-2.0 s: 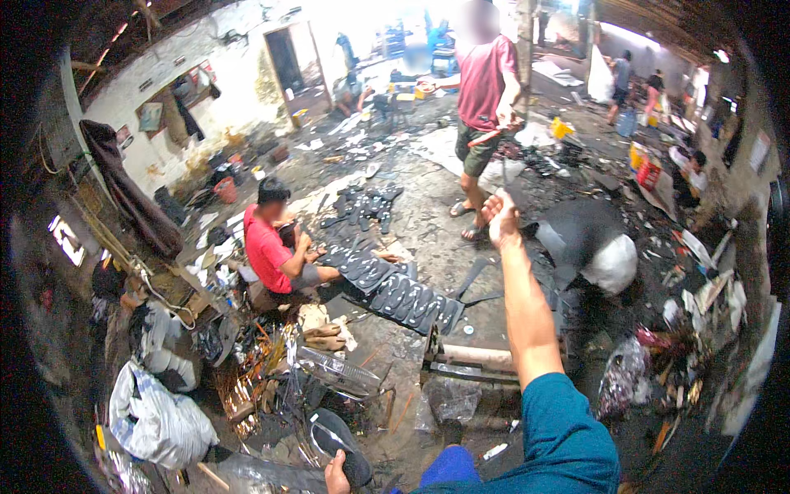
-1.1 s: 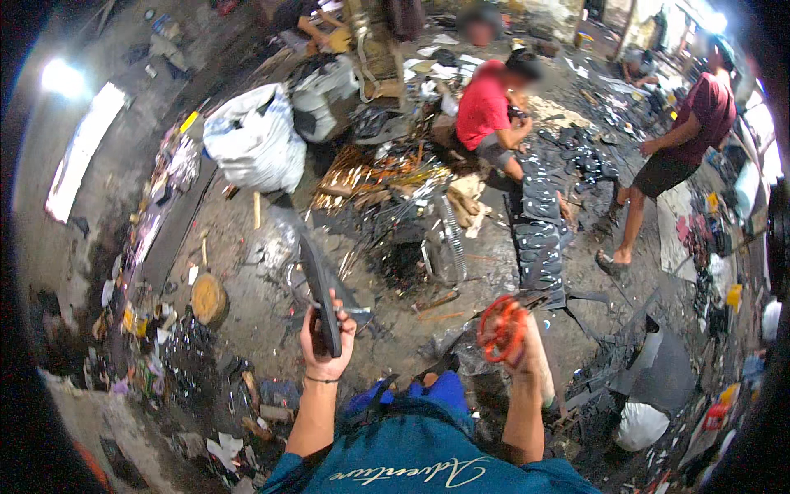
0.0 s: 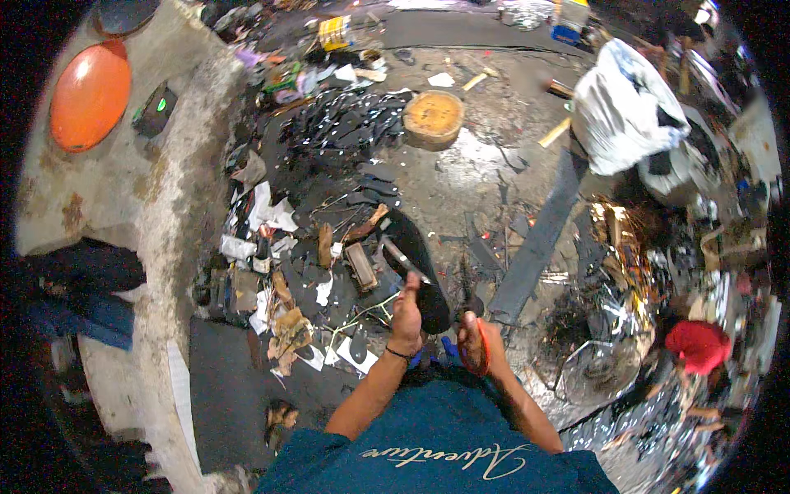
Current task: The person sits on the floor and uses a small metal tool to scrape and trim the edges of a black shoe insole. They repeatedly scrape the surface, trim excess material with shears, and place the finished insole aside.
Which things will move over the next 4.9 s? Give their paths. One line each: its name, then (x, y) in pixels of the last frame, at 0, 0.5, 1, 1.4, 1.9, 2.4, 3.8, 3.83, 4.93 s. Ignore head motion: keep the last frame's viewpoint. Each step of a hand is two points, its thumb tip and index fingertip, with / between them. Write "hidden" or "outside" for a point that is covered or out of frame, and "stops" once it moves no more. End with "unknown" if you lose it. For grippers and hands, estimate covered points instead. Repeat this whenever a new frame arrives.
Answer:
black flip-flop with silver straps: (415, 269) (430, 229) (328, 112) hidden hidden hidden hidden hidden hidden
orange-handled shears: (475, 326) (480, 242) (437, 186) (458, 230) (439, 352) (446, 343) (537, 243) (533, 235) (317, 139)
bunch of silver straps: hidden hidden hidden hidden hidden (597, 289) (574, 257) (574, 261) (431, 244)
left hand: (415, 280)/(430, 286) (440, 236)/(432, 238) (323, 119)/(326, 124) (348, 151)/(349, 152) (489, 199)/(490, 196) (584, 279)/(580, 277) (572, 290)/(569, 286) (568, 290)/(565, 284) (399, 271)/(399, 258)
right hand: (467, 313)/(462, 335) (452, 245)/(459, 251) (419, 176)/(420, 188) (467, 207)/(452, 227) (449, 343)/(431, 348) (452, 336)/(440, 334) (542, 248)/(542, 234) (538, 240)/(539, 226) (316, 145)/(323, 140)

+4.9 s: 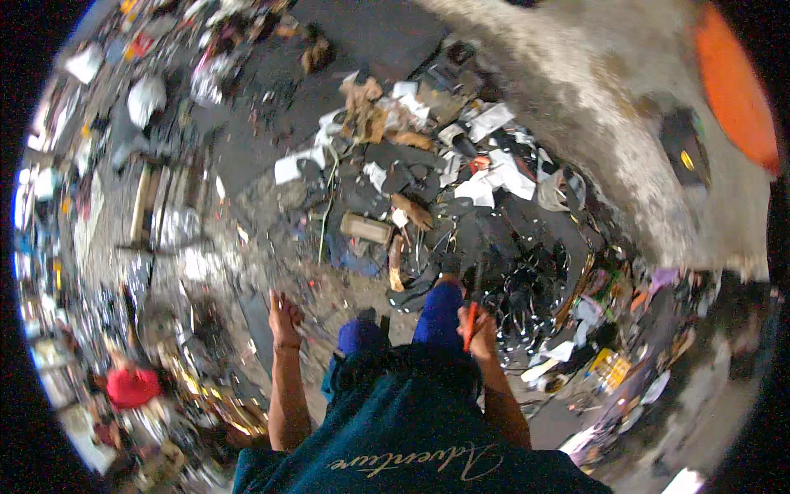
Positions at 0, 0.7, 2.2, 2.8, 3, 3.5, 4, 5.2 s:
orange-handled shears: (472, 316) (515, 160) (378, 208) stops
bunch of silver straps: (286, 321) (492, 360) (391, 239) stops
black sandal sole: hidden hidden (437, 310) (460, 271) (463, 261) (463, 261) (463, 261) (445, 263)
single silver strap: hidden hidden (425, 263) (438, 256) (455, 254) (461, 251) (463, 252) (446, 248)
left hand: (270, 287)/(285, 294) (451, 380)/(458, 367) (438, 300)/(445, 316) (437, 281)/(430, 283) (440, 269)/(430, 270) (452, 269)/(442, 276) (453, 268)/(445, 275) (441, 264)/(436, 276)
right hand: (464, 310)/(464, 320) (505, 165)/(509, 162) (429, 255)/(423, 255) (432, 259)/(430, 262) (451, 256)/(448, 261) (463, 250)/(455, 253) (462, 250)/(456, 254) (449, 249)/(446, 247)

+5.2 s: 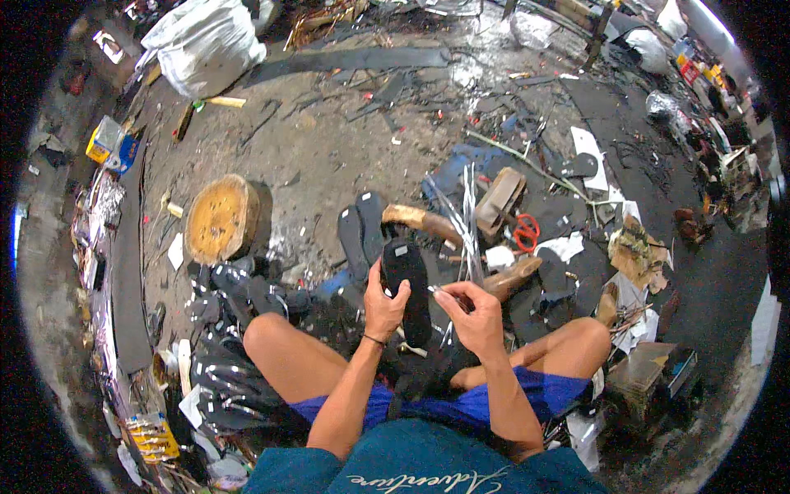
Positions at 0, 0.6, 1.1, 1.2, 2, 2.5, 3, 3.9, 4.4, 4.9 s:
black sandal sole: (406, 290) (389, 377) (381, 374) (386, 371) (394, 374) (379, 377) (329, 396) (363, 391) (374, 396) (382, 394)
single silver strap: (442, 294) (405, 372) (400, 372) (406, 368) (408, 365) (409, 363) (373, 398) (377, 393) (407, 386) (435, 378)
left hand: (407, 286)/(389, 269) (389, 382)/(379, 360) (383, 378)/(375, 357) (384, 377)/(376, 357) (396, 385)/(385, 364) (380, 374)/(364, 348) (323, 397)/(296, 372) (363, 396)/(355, 377) (375, 403)/(369, 382) (379, 401)/(375, 378)
right hand: (440, 298)/(442, 295) (399, 375)/(403, 368) (386, 375)/(392, 368) (396, 368)/(401, 363) (404, 370)/(411, 367) (412, 368)/(407, 357) (365, 389)/(367, 380) (376, 391)/(378, 385) (388, 397)/(388, 390) (398, 395)/(398, 386)

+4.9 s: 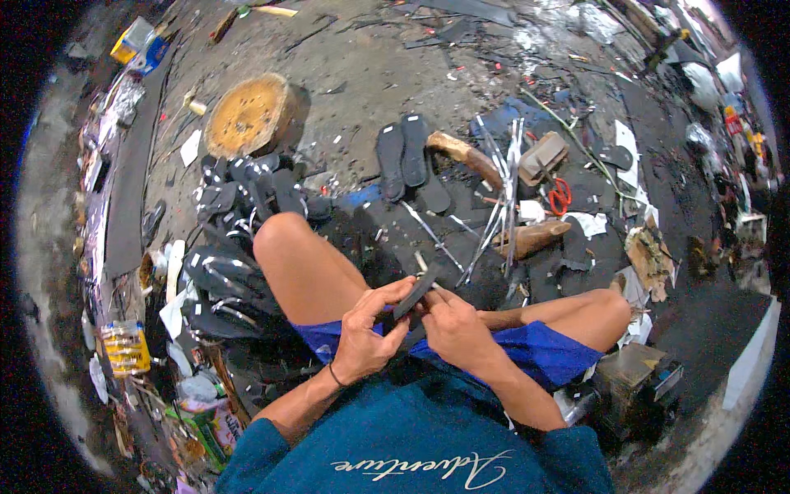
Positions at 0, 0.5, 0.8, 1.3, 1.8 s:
black sandal sole: (409, 311) (408, 298) (408, 303) (397, 309) (424, 328)
single silver strap: (465, 306) (490, 303) (427, 298) (420, 300) (421, 315)
left hand: (402, 320)/(406, 291) (411, 304)/(402, 274) (412, 309)/(406, 276) (397, 311)/(397, 284) (413, 344)/(410, 320)
right hand: (422, 318)/(423, 309) (421, 299)/(433, 295) (425, 302)/(428, 305) (425, 305)/(429, 312) (438, 340)/(441, 329)

